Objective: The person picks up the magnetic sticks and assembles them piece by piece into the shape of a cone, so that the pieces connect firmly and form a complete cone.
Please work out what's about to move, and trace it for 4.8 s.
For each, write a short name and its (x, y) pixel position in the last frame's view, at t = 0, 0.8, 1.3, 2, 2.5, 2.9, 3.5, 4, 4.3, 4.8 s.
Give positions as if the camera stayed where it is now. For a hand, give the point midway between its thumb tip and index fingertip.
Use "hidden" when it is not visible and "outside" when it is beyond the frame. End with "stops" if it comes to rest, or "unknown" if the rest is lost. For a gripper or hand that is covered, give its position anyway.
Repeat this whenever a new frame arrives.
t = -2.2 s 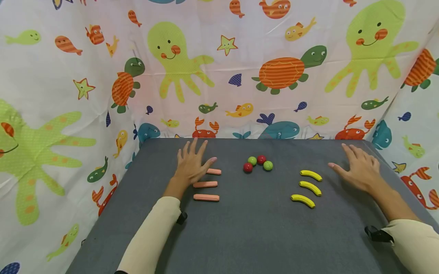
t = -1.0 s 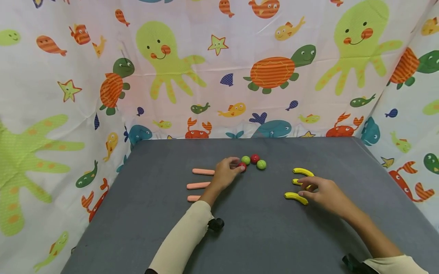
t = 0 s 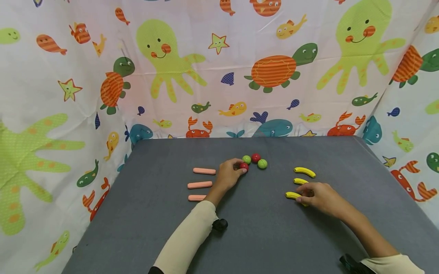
red magnetic ball: (244, 166) (245, 169) (248, 178) (250, 181) (255, 185) (257, 187) stops
curved yellow magnetic stick: (296, 196) (295, 189) (283, 185) (277, 184) (275, 188) (272, 191) (272, 194) (272, 198) (264, 203) (263, 203)
left hand: (246, 165) (246, 167) (250, 175) (253, 179) (257, 183) (259, 185) (258, 187) (258, 190) (260, 192) (259, 196)
right hand: (296, 196) (295, 191) (283, 187) (277, 186) (274, 189) (271, 191) (271, 193) (269, 194) (267, 190) (263, 187)

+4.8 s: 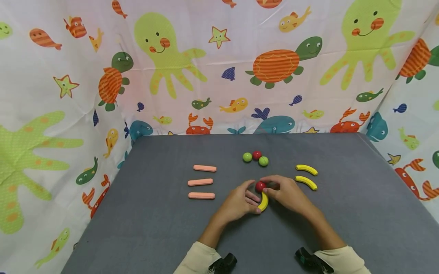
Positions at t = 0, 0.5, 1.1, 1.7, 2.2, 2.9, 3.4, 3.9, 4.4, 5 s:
red magnetic ball: (261, 186) (263, 187) (265, 191) (265, 193) (265, 194) (265, 194) (265, 194) (266, 195) (266, 197) (269, 199)
curved yellow magnetic stick: (264, 202) (261, 200) (252, 196) (255, 199) (251, 196) (253, 198) (253, 198) (254, 198) (254, 199) (256, 201)
curved yellow magnetic stick: (307, 181) (307, 181) (307, 181) (307, 181) (307, 181) (305, 181) (305, 180) (300, 178) (288, 181) (278, 184)
left hand: (260, 194) (257, 193) (248, 186) (261, 186) (263, 191) (263, 195) (263, 195) (263, 195) (264, 196) (265, 198)
right hand: (264, 185) (265, 185) (266, 189) (278, 178) (297, 171) (302, 177) (303, 179) (297, 176) (286, 177) (276, 180)

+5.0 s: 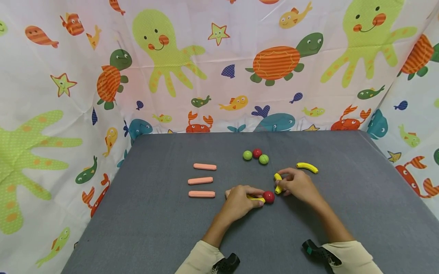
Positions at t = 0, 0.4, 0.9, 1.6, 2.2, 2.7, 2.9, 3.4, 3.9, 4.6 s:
red magnetic ball: (269, 197) (268, 198) (269, 197) (270, 197) (274, 197) (277, 196) stops
curved yellow magnetic stick: (256, 199) (255, 199) (256, 200) (256, 201) (263, 206) (273, 210) (278, 212) (282, 212) stops
curved yellow magnetic stick: (279, 183) (277, 186) (277, 186) (277, 185) (274, 182) (270, 182) stops
left hand: (266, 196) (266, 197) (266, 197) (256, 199) (259, 204) (268, 211) (272, 213) (277, 215) (269, 195) (250, 153)
right hand: (277, 178) (275, 180) (275, 181) (275, 183) (274, 182) (270, 180) (268, 181) (267, 183) stops

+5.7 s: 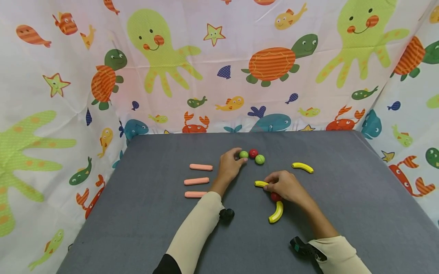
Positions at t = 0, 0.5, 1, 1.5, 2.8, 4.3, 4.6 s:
green magnetic ball: (244, 155) (244, 156) (241, 157) (244, 161) (251, 176) stops
left hand: (246, 153) (247, 153) (245, 155) (247, 159) (254, 175) (262, 199) (266, 211)
right hand: (265, 185) (265, 185) (265, 185) (265, 184) (266, 181) (258, 177) (253, 176)

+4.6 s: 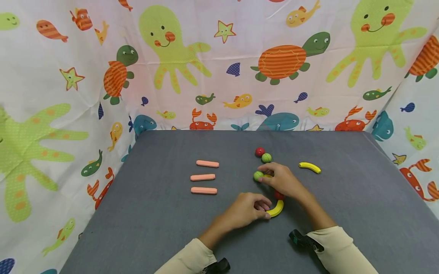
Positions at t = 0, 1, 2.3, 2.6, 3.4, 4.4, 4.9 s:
red magnetic ball: (279, 195) (278, 204) (254, 203) (247, 198) (241, 190) (238, 190) (237, 189)
curved yellow magnetic stick: (276, 211) (265, 212) (245, 193) (242, 186) (242, 177) stops
curved yellow magnetic stick: (269, 177) (282, 192) (270, 205) (263, 204) (254, 201) hidden hidden
green magnetic ball: (258, 177) (272, 178) (279, 192) (275, 194) (269, 196) stops
left hand: (272, 210) (262, 208) (248, 183) (247, 177) (247, 170) (271, 193) (272, 194)
right hand: (260, 174) (269, 176) (277, 191) (275, 193) (274, 190) (302, 160) (305, 158)

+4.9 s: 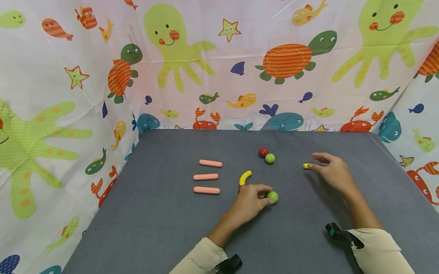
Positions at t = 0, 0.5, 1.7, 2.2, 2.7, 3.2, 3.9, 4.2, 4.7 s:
red magnetic ball: (240, 190) (241, 189) hidden hidden (241, 189) (246, 192) (252, 197) (258, 202) (265, 207)
curved yellow magnetic stick: (244, 177) (246, 177) (245, 176) (245, 177) (246, 177) (249, 172) (248, 182) (251, 190) (256, 195)
curved yellow magnetic stick: hidden hidden hidden hidden hidden (258, 202) (267, 205) (275, 207) (283, 207)
green magnetic ball: (272, 197) (273, 199) (274, 196) (273, 197) (273, 198) (273, 197) (281, 197) (286, 194) (289, 194)
curved yellow magnetic stick: (309, 166) (310, 170) (293, 179) (283, 185) (281, 187) (281, 186) (280, 182) stops
left hand: (275, 195) (275, 195) (275, 194) (276, 195) (275, 196) (261, 180) (251, 181) (253, 185) (259, 189)
right hand: (309, 159) (309, 166) (289, 172) (280, 178) (278, 181) (277, 182) (280, 182) stops

